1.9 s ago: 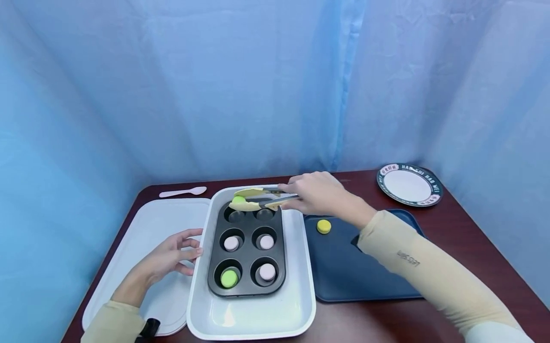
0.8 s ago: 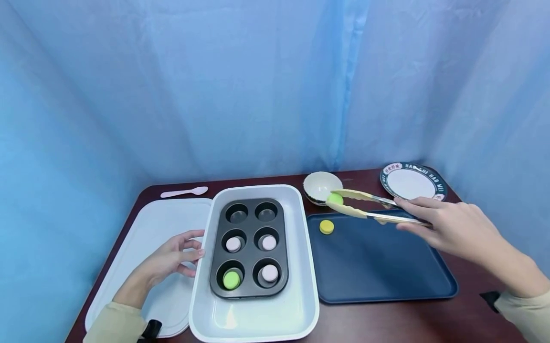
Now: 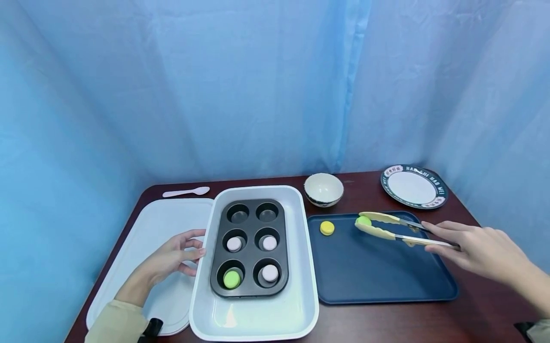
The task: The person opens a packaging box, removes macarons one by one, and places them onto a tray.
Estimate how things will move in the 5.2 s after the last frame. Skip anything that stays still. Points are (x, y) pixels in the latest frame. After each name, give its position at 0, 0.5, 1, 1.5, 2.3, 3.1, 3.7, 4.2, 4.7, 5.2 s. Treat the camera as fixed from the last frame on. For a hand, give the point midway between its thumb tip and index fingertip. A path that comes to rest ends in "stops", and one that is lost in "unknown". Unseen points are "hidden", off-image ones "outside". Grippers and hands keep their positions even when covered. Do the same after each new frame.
yellow-tipped metal tongs: (407, 232) (407, 233) (406, 234) (406, 234) (405, 232) (333, 223) (281, 221) (273, 226) (266, 230) (263, 230)
right hand: (427, 237) (425, 239) (423, 238) (422, 238) (421, 236) (354, 225) (299, 220) (289, 226) (280, 227) (276, 227)

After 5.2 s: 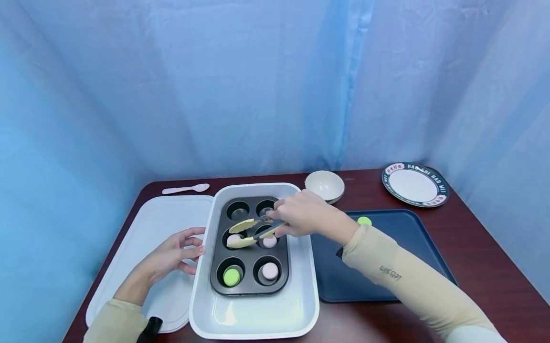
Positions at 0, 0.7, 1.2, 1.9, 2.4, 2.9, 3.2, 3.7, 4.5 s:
yellow-tipped metal tongs: (263, 228) (261, 228) (259, 231) (256, 233) (256, 233) (257, 232) (260, 231) (261, 230) (279, 222)
right hand: (276, 225) (274, 226) (274, 232) (275, 235) (272, 234) (272, 231) (274, 230) (276, 229) (299, 220)

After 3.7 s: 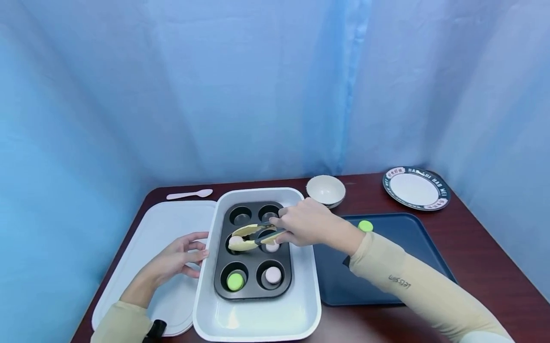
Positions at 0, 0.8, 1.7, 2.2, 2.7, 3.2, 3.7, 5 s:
yellow-tipped metal tongs: (264, 233) (281, 225) (401, 215) (441, 229) (445, 234) (446, 235) (438, 232) (380, 228)
pale pink macaron: (236, 242) (243, 235) (351, 208) (392, 216) (396, 222) stops
right hand: (278, 232) (300, 223) (423, 221) (460, 233) (463, 238) (464, 238) (460, 241) (401, 233)

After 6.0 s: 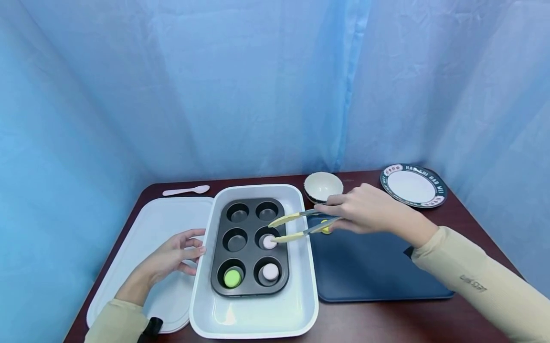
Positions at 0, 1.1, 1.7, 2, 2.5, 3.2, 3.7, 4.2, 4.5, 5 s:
yellow-tipped metal tongs: (309, 222) (293, 221) (291, 227) (291, 228) (291, 228) (292, 228) (291, 228) (295, 222) (312, 218) (359, 219)
pale pink macaron: (269, 242) (269, 242) (267, 238) (266, 238) (266, 239) (265, 238) (264, 238) (263, 232) (273, 226) (311, 222)
right hand: (327, 220) (310, 219) (306, 225) (306, 228) (308, 228) (308, 228) (307, 227) (314, 221) (335, 220) (382, 222)

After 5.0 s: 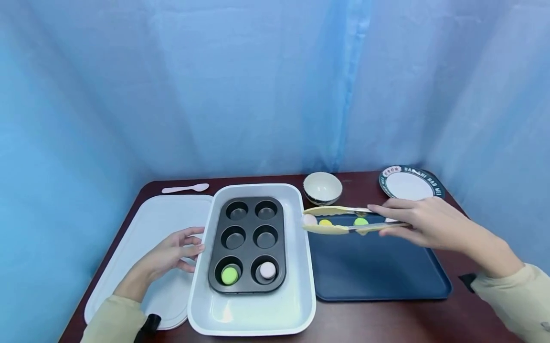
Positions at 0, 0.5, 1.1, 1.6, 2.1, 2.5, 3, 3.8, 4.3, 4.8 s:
yellow-tipped metal tongs: (357, 219) (381, 239) (377, 258) (379, 260) (379, 259) (376, 252) (324, 244) (258, 255) (254, 252) (252, 258)
pale pink macaron: (309, 221) (332, 237) (329, 258) stops
right hand: (380, 223) (403, 241) (396, 259) (399, 261) (398, 261) (396, 254) (351, 243) (276, 247) (270, 247) (267, 254)

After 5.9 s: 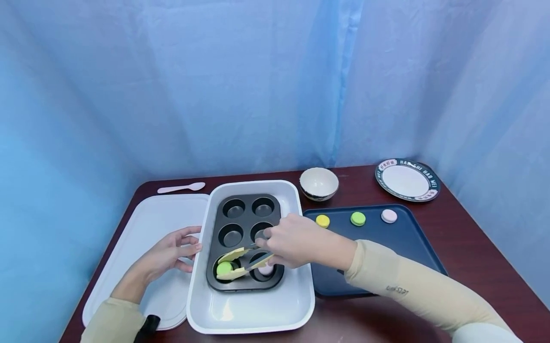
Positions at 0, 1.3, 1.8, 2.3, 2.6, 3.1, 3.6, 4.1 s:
yellow-tipped metal tongs: (251, 259) (314, 224) (381, 213) (403, 231) (408, 241) (411, 247) (415, 242) (407, 238)
green macaron: (224, 269) (269, 233) (331, 213) (356, 231) (361, 240) (365, 246) stops
right hand: (270, 253) (333, 226) (401, 217) (426, 235) (428, 244) (432, 250) (435, 246) (429, 240)

